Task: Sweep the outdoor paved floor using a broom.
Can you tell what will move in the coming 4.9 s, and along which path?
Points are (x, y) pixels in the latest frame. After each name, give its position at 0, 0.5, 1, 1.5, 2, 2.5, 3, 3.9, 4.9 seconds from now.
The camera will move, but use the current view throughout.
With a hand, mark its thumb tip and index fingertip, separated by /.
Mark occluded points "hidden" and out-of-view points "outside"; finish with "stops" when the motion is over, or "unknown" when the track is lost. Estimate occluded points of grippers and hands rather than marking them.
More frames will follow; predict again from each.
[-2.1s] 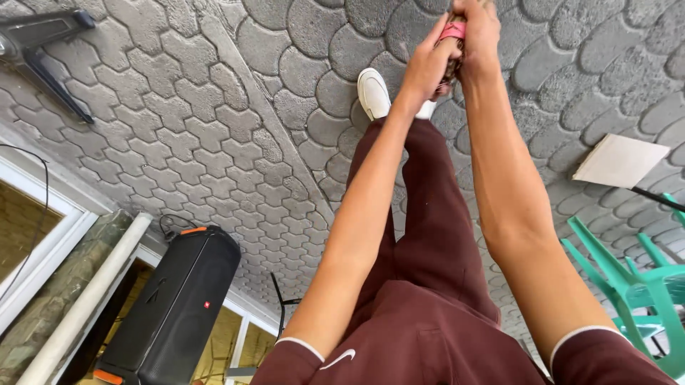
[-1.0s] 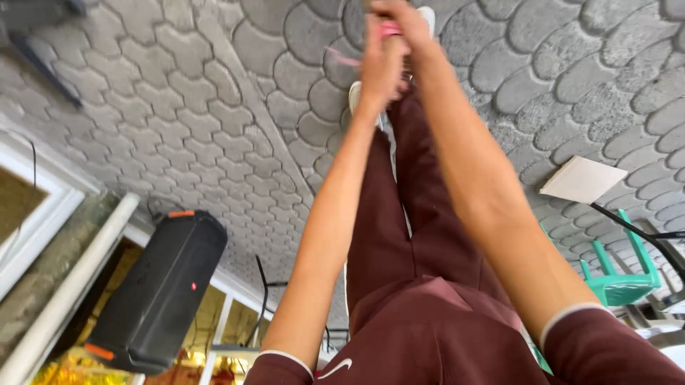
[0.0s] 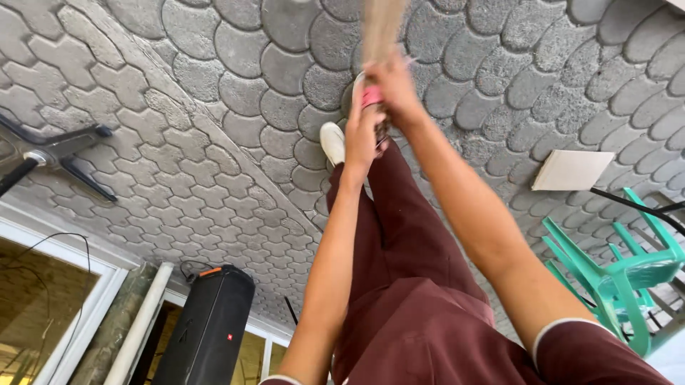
stick broom with pink band: (380, 45) (488, 23) (187, 62) outside outside (95, 22) outside outside outside
left hand: (378, 110)/(364, 77) (477, 47)/(476, 7) (222, 101)/(219, 89) (301, 49)/(298, 15) outside (144, 63)/(131, 53) outside outside outside
right hand: (372, 70)/(396, 45) (472, 18)/(484, 5) (216, 89)/(219, 94) (335, 9)/outside outside (141, 55)/(155, 36) outside outside outside

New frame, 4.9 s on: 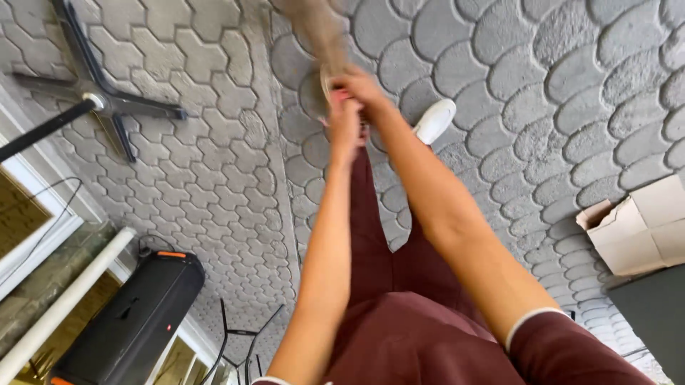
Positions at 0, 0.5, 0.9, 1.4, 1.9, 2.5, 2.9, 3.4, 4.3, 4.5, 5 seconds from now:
stick broom with pink band: (330, 51) (235, 24) outside outside outside outside outside outside outside outside outside
left hand: (357, 103)/(349, 88) (284, 90)/(262, 76) (315, 3)/outside outside outside outside outside outside outside outside outside
right hand: (326, 75)/(339, 63) (257, 71)/(277, 52) outside outside outside outside outside outside outside outside outside

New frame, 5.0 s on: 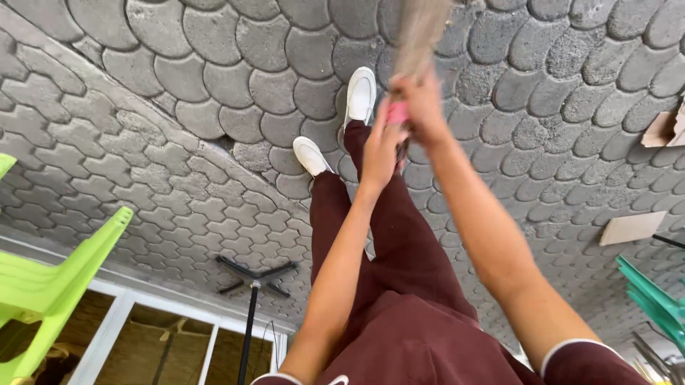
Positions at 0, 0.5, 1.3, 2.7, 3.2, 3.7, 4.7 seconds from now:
stick broom with pink band: (414, 51) (500, 58) (493, 112) (496, 78) (501, 56) (482, 134) (574, 11)
left hand: (401, 131)/(387, 95) (513, 94)/(484, 61) (456, 174)/(452, 133) (485, 109)/(479, 100) (518, 83)/(502, 68) (507, 153)/(495, 149) (563, 93)/(543, 48)
right hand: (399, 85)/(407, 60) (496, 55)/(493, 47) (455, 135)/(464, 123) (496, 80)/(481, 66) (489, 54)/(481, 50) (462, 133)/(460, 135) (561, 34)/(578, 2)

